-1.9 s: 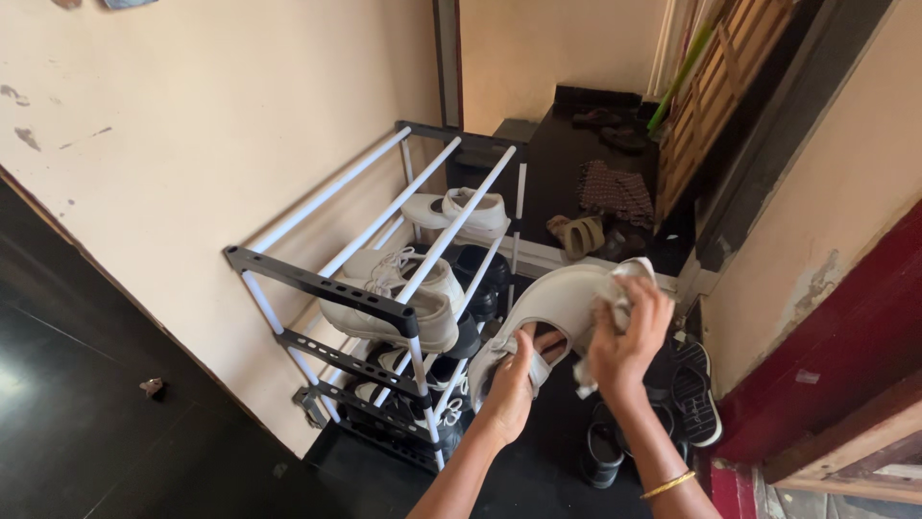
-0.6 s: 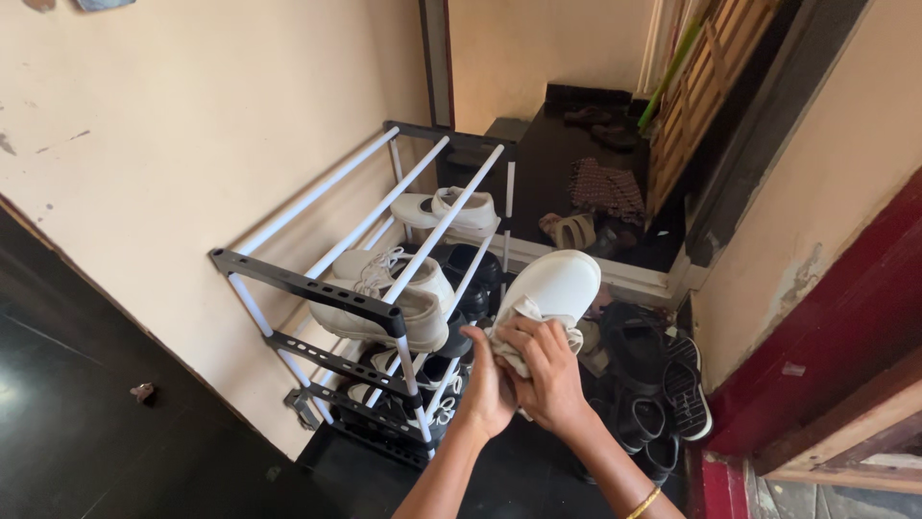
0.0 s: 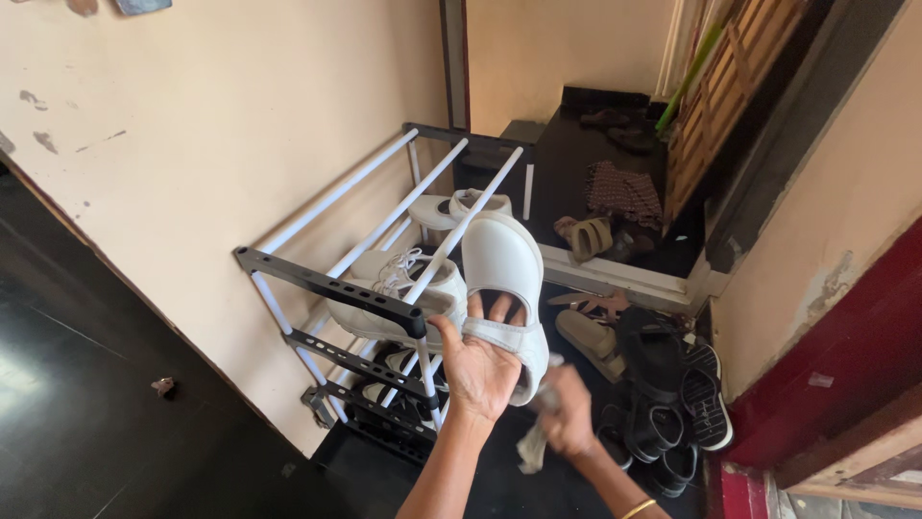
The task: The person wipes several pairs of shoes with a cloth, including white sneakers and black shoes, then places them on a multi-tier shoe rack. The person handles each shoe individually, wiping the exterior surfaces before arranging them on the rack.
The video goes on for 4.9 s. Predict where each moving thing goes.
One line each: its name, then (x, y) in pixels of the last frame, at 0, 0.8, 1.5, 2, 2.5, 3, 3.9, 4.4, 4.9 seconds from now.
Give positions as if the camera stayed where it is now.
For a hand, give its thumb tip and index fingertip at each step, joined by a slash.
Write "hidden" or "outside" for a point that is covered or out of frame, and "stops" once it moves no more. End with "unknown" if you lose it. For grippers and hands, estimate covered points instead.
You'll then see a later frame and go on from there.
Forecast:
white strap shoe: (504, 296) (514, 291) (524, 288) (511, 275) (541, 273) (485, 246) (435, 231) stops
off-white wiping cloth: (537, 425) (546, 372) (526, 426) (555, 410) (599, 384) (552, 320) (500, 281) (509, 276) (509, 280)
left hand: (421, 310)/(478, 271) (440, 311)/(485, 284) (452, 306)/(498, 274) (457, 292)/(489, 263) (543, 340)/(560, 343) (517, 347)/(531, 355) (509, 351)/(519, 358) stops
right hand: (540, 392)/(538, 368) (535, 377)/(550, 363) (547, 376)/(577, 351) (539, 384)/(548, 364) (596, 333)/(598, 315) (533, 276)/(541, 260) (477, 248)/(479, 230) (480, 242)/(479, 225) (482, 251)/(480, 231)

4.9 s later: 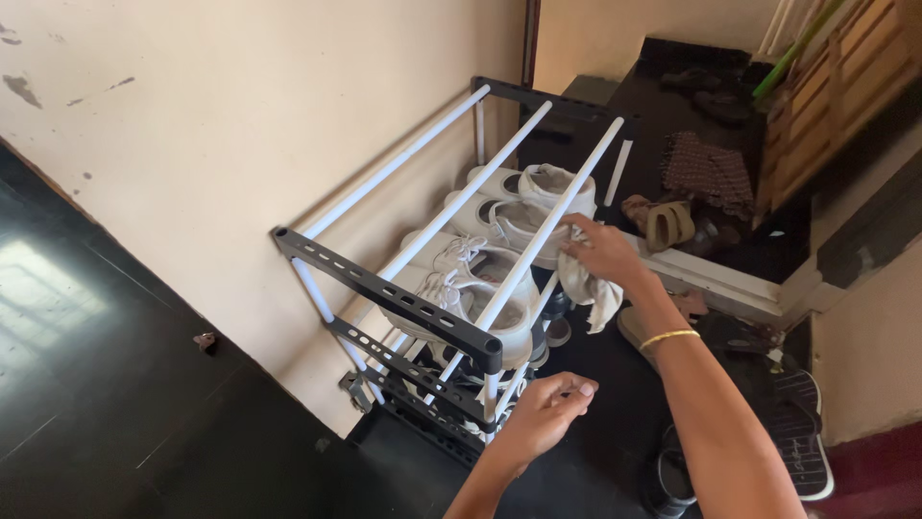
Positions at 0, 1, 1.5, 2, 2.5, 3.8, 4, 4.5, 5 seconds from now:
off-white wiping cloth: (591, 285) (600, 257) (615, 338) (687, 470) (701, 447) hidden hidden (748, 426) (722, 390)
black slip-on shoe with round logo: (746, 386) (746, 386) (746, 386) (746, 386) (743, 358) (682, 306) (735, 328) (752, 381) (712, 341)
left hand: (593, 388)/(596, 395) (589, 386)/(589, 388) (591, 385)/(596, 385) (614, 387)/(612, 387) (620, 395)/(617, 397) (648, 336)/(683, 306) (672, 356)/(713, 336) (644, 346)/(695, 333) (598, 334)/(643, 315)
right hand: (561, 247)/(560, 222) (583, 212)/(583, 192) (621, 292)/(632, 280) (701, 421)/(731, 418) (706, 404)/(740, 394) (612, 438)/(647, 423) (609, 445)/(625, 411) (815, 415)/(810, 421) (689, 412)/(713, 404)

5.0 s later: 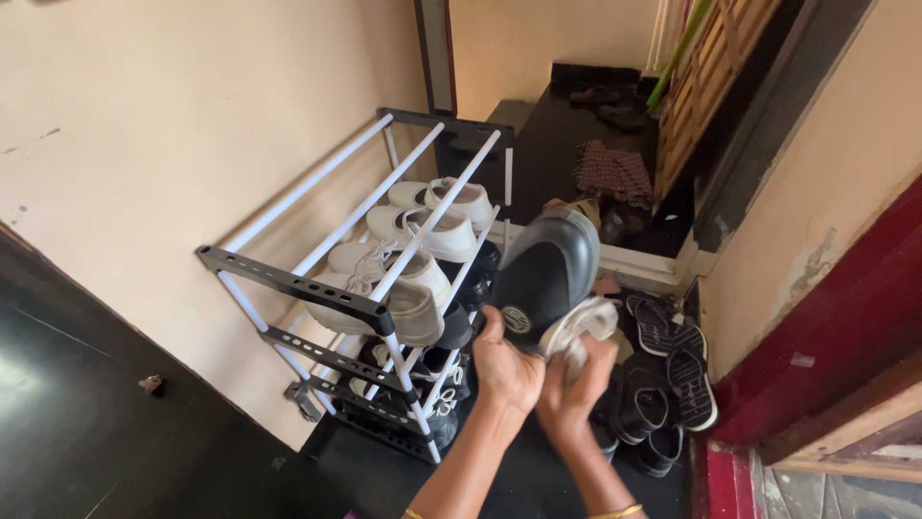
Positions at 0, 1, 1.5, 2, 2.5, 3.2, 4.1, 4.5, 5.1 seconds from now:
off-white wiping cloth: (581, 329) (542, 315) (481, 304) (608, 306) (587, 277) (645, 266) (544, 364) (529, 356) (510, 361)
black slip-on shoe with round logo: (543, 281) (502, 320) (523, 339) (511, 336) (509, 347) (542, 331) (481, 277) (493, 285) (462, 273)
left hand: (488, 302)/(521, 283) (462, 322)/(522, 311) (576, 378)/(570, 343) (558, 357)/(549, 339) (564, 378)/(548, 333) (492, 320)/(544, 314) (405, 291)/(472, 265) (417, 298)/(482, 272) (384, 292)/(450, 260)
right hand: (563, 351)/(573, 339) (533, 344)/(509, 315) (519, 330)/(484, 307) (599, 279)/(574, 260) (591, 301)/(575, 274) (664, 282)/(661, 253) (568, 348)/(572, 330) (517, 370)/(524, 357) (513, 369)/(513, 346)

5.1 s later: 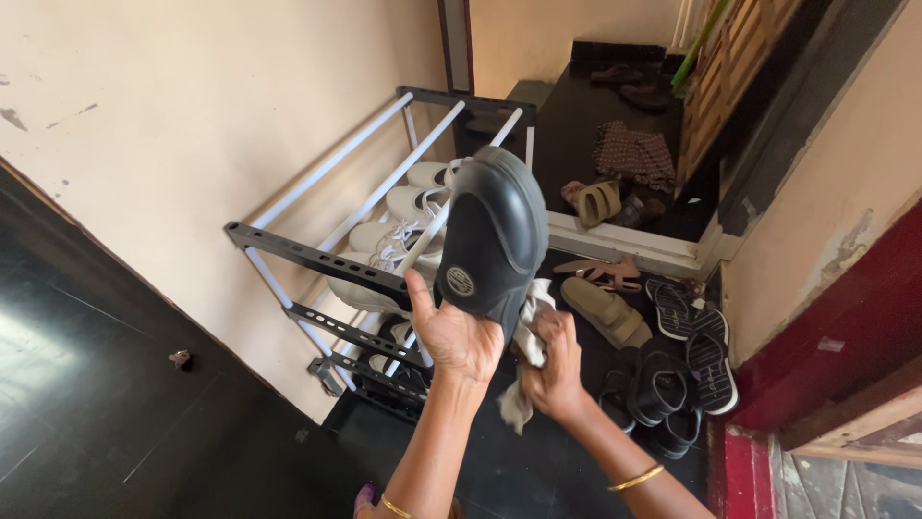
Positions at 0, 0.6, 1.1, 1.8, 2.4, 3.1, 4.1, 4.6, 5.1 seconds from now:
off-white wiping cloth: (529, 343) (564, 302) (565, 318) (609, 297) (627, 311) (567, 289) (645, 260) (676, 264) (617, 288)
black slip-on shoe with round logo: (487, 252) (518, 290) (528, 302) (530, 313) (513, 336) (499, 342) (530, 328) (533, 316) (549, 305)
left hand: (406, 272)/(472, 240) (480, 289)/(535, 289) (512, 309)/(555, 312) (521, 310)/(550, 317) (544, 330)/(568, 335) (569, 359)/(568, 360) (573, 350)/(567, 332) (563, 334)/(534, 344) (536, 299)/(574, 298)
right hand: (531, 351)/(533, 328) (551, 318)/(552, 304) (548, 341)/(547, 314) (603, 308)/(602, 291) (652, 298)/(682, 291) (565, 306)/(563, 282) (660, 280)/(638, 255) (687, 268)/(683, 252) (624, 301)/(618, 284)

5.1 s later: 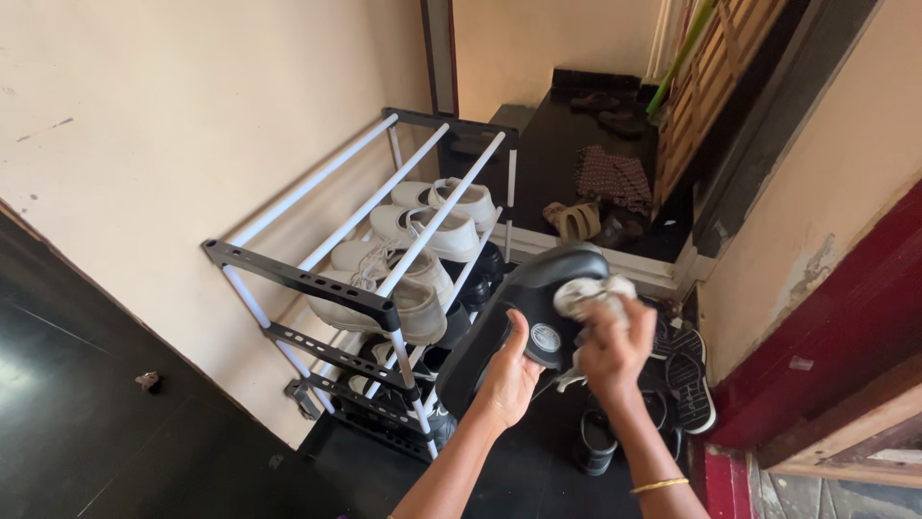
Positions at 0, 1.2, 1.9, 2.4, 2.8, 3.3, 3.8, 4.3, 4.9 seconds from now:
off-white wiping cloth: (591, 303) (487, 476) (662, 394) (581, 411) (511, 413) (467, 409) (465, 416) (534, 418) (622, 461)
black slip-on shoe with round logo: (526, 320) (497, 264) (576, 362) (490, 377) (442, 372) (398, 355) (404, 362) (405, 370) (405, 380)
left hand: (513, 314)/(550, 313) (443, 284)/(486, 259) (505, 320)/(523, 322) (339, 293)/(370, 278) (289, 315)/(315, 300) (283, 323)/(308, 311) (313, 326)/(339, 312) (482, 344)/(498, 344) (544, 355)/(554, 360)
right hand: (598, 315)/(592, 299) (487, 389)/(472, 403) (639, 342)/(642, 343) (552, 366)/(556, 366) (488, 364)/(475, 360) (433, 360)/(441, 361) (438, 350)/(447, 374) (537, 370)/(545, 369) (614, 411)/(636, 409)

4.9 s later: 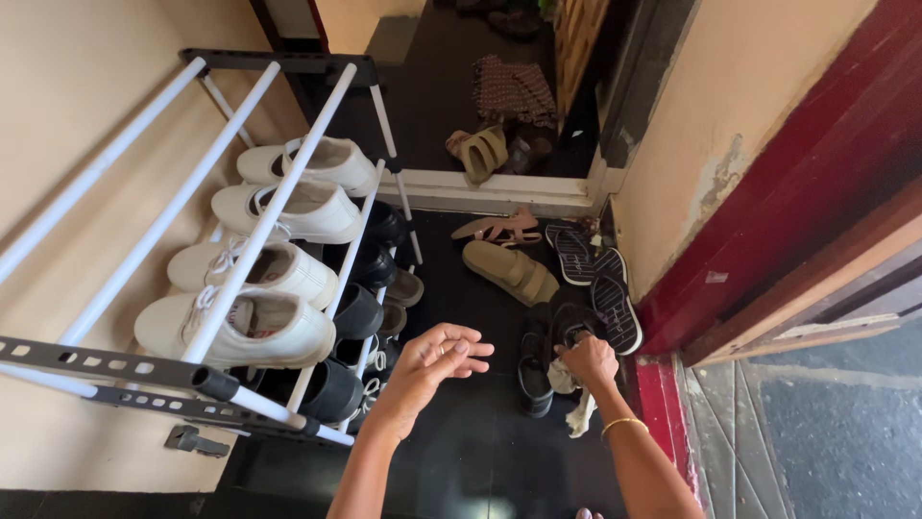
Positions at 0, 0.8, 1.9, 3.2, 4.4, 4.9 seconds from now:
off-white wiping cloth: (573, 392) hidden (525, 345) (532, 333) (445, 368) (554, 270)
black lace-up shoe: (575, 323) (487, 271) (421, 349) (350, 371) (462, 331) (405, 355)
left hand: (466, 339)/(480, 337) (458, 329)/(473, 333) (397, 353)/(387, 304) (359, 331)/(396, 304) (498, 369)/(492, 336) (459, 374)/(449, 323)
right hand: (558, 346)/(579, 337) (484, 333)/(487, 334) (509, 285)/(524, 247) (559, 248)/(561, 251) (348, 423)/(335, 406) (563, 246)/(567, 249)

